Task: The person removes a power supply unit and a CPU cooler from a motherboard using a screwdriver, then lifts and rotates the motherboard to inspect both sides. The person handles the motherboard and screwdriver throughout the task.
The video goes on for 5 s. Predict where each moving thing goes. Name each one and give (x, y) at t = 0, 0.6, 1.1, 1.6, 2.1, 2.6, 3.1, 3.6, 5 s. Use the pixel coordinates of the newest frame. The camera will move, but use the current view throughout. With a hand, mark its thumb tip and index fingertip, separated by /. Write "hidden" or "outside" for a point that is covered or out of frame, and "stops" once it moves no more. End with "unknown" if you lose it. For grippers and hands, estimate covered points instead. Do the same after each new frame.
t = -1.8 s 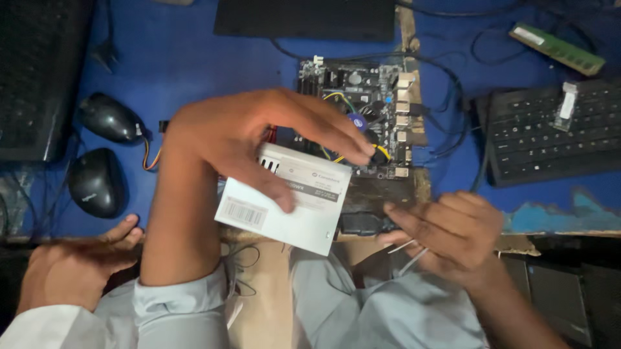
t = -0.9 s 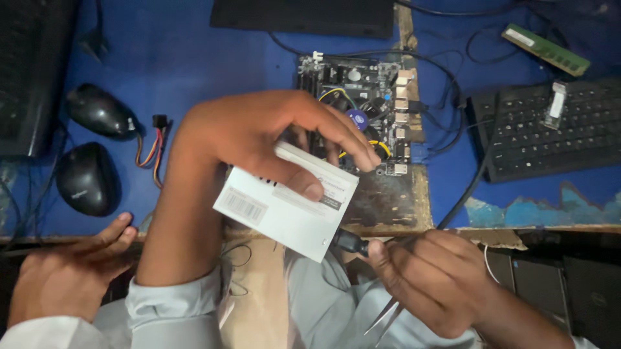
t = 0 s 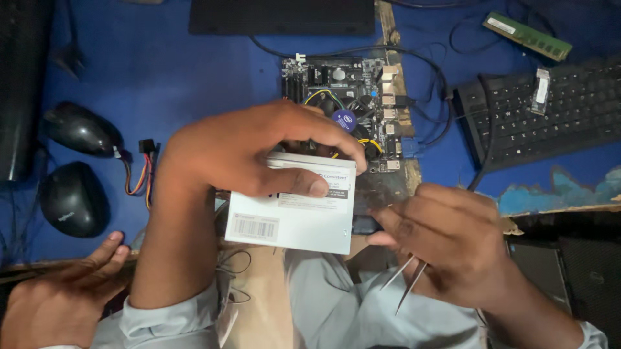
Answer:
black power cord with plug: (367, 225) (446, 179) stops
metal tweezers: (408, 277) (429, 232) (397, 142) (373, 73) outside (258, 27) stops
left hand: (321, 197)/(363, 164) (296, 196)/(348, 130) (289, 56)/(284, 46) (339, 101)/(333, 65) (276, 31)/(279, 26) (281, 55)/(276, 68) (280, 50)/(273, 62) stops
right hand: (382, 245)/(377, 211) (395, 240)/(399, 196) (395, 52)/(398, 34) (373, 92)/(355, 69) (407, 37)/(415, 15) (399, 49)/(404, 26) (398, 52)/(401, 29) stops

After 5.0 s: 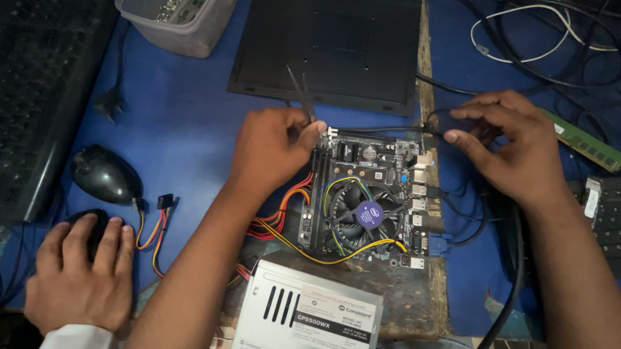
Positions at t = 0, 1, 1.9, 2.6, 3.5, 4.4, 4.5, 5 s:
silver power supply unit: (311, 308) (311, 308) (287, 316) (297, 324) (307, 334) (312, 343) stops
black power cord with plug: (505, 316) (505, 316) (380, 348) (400, 339) (412, 333) (601, 127) stops
metal tweezers: (303, 97) (312, 115) (256, 259) (366, 297) (375, 301) (364, 107) (380, 116) (363, 141)
left hand: (324, 124)/(311, 130) (331, 137)/(320, 130) (283, 330)/(296, 322) (324, 344)/(340, 325) (333, 343)/(350, 321) (339, 139)/(329, 132) (350, 151)/(336, 145) (352, 156)/(342, 144)
right hand: (449, 139)/(456, 114) (449, 137)/(458, 112) outside/(434, 347) outside outside (461, 152)/(466, 119) (450, 152)/(446, 115) (370, 165)/(367, 128)

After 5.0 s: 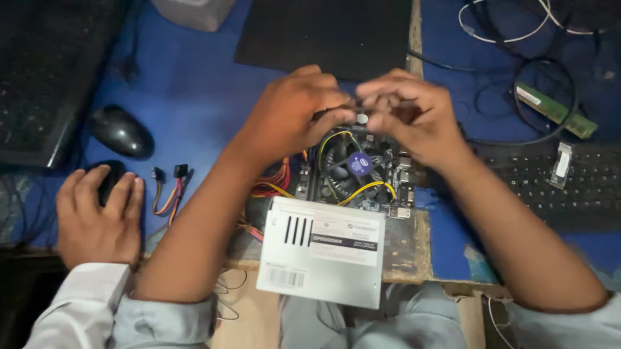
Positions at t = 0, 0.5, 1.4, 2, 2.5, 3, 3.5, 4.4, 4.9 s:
metal tweezers: (361, 107) (416, 67) (396, 78) (391, 82) (368, 139) (361, 142) (370, 116) (386, 89) (387, 100)
left hand: (351, 122)/(341, 111) (266, 103)/(271, 97) (302, 105)/(305, 103) (308, 112)/(310, 109) (315, 117)/(319, 114) (316, 107)/(324, 106) (304, 105)/(306, 101) (298, 101)/(301, 100) (301, 109)/(308, 105)
right hand: (368, 128)/(365, 95) (419, 73)/(424, 79) (397, 85)/(408, 93) (393, 88)/(400, 93) (357, 145)/(335, 115) (348, 149)/(328, 110) (367, 120)/(358, 77) (380, 99)/(381, 80) (378, 106)/(378, 92)

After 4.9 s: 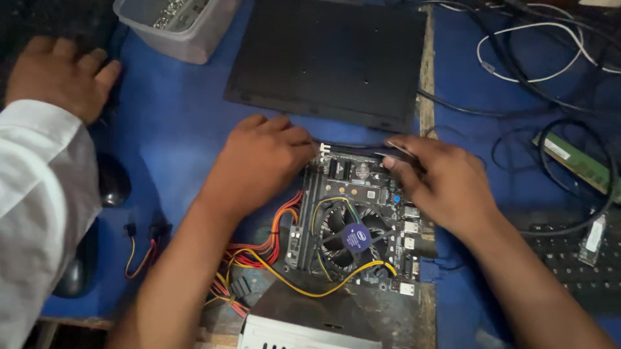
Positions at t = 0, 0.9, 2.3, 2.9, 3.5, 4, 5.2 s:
metal tweezers: (400, 153) (397, 151) (395, 162) (394, 161) (391, 162) (390, 170) (389, 170)
left hand: (302, 162)/(309, 156) (303, 161)/(303, 159) (309, 159)/(311, 150) (305, 160)/(313, 157) (309, 162)/(310, 155) (305, 173)/(301, 172) (306, 174)/(301, 170)
right hand: (388, 161)/(389, 142) (384, 162)/(388, 139) (376, 179)/(382, 152) (378, 180)/(384, 154) (376, 178)/(379, 153) (381, 184)/(382, 159) (382, 186)/(382, 160)

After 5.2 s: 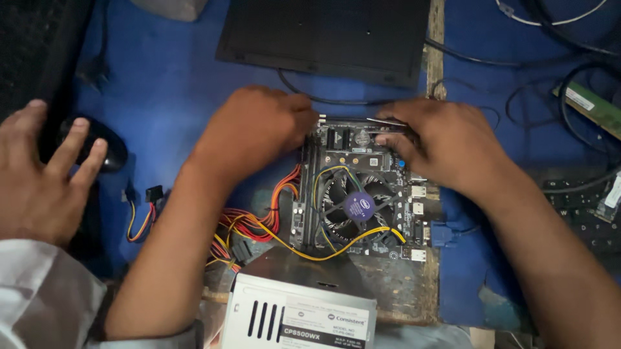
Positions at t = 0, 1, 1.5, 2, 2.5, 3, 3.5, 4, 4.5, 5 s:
metal tweezers: (390, 126) (394, 129) (390, 139) (385, 141) (381, 153) (421, 59) (400, 93) (385, 123) (382, 167) (401, 168)
left hand: (302, 132)/(297, 129) (317, 125)/(322, 112) (307, 123)/(306, 111) (312, 126)/(311, 115) (330, 135)/(330, 128) (309, 101)/(302, 104) (318, 117)/(322, 96) (316, 114)/(326, 99) (313, 135)/(329, 101) (299, 114)/(315, 84)
right hand: (383, 143)/(383, 115) (380, 137)/(377, 116) (386, 138)/(371, 117) (383, 135)/(367, 119) (363, 134)/(358, 121) (414, 79)/(429, 60) (394, 108)/(401, 87) (384, 130)/(391, 115) (387, 166)/(383, 155) (383, 186)/(403, 155)

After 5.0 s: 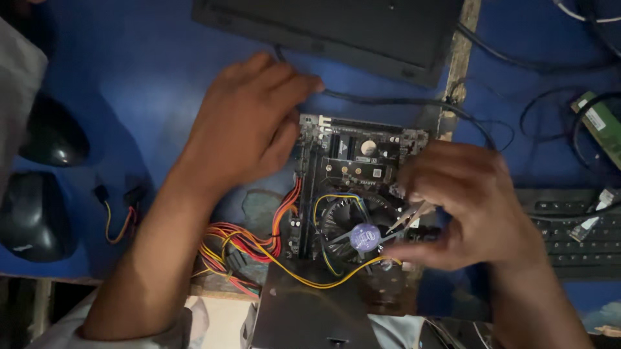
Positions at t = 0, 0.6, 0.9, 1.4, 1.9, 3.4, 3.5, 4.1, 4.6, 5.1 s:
metal tweezers: (408, 219) (381, 232) (412, 221) (427, 217) (414, 213) (398, 211) (398, 210) (396, 198) (405, 183) (403, 174)
Intel CPU cooler fan: (365, 238) (370, 242) (394, 224) (408, 226) (403, 220) (395, 219) (395, 220) (396, 210) (401, 202) (399, 200)
left hand: (290, 125)/(314, 85) (308, 137)/(311, 109) (306, 141)/(309, 116) (318, 196)/(324, 187) (328, 194)/(318, 190) (320, 124)/(328, 102) (321, 122)/(328, 102) (321, 114)/(330, 102) (304, 109)/(316, 98) (299, 107)/(307, 95)
right hand: (384, 240)/(412, 200) (372, 276)/(395, 216) (393, 252)/(429, 202) (415, 260)/(436, 197) (414, 257)/(434, 195) (405, 265)/(423, 194) (406, 264)/(423, 195) (410, 254)/(423, 183) (415, 254)/(423, 176) (409, 252)/(418, 166)

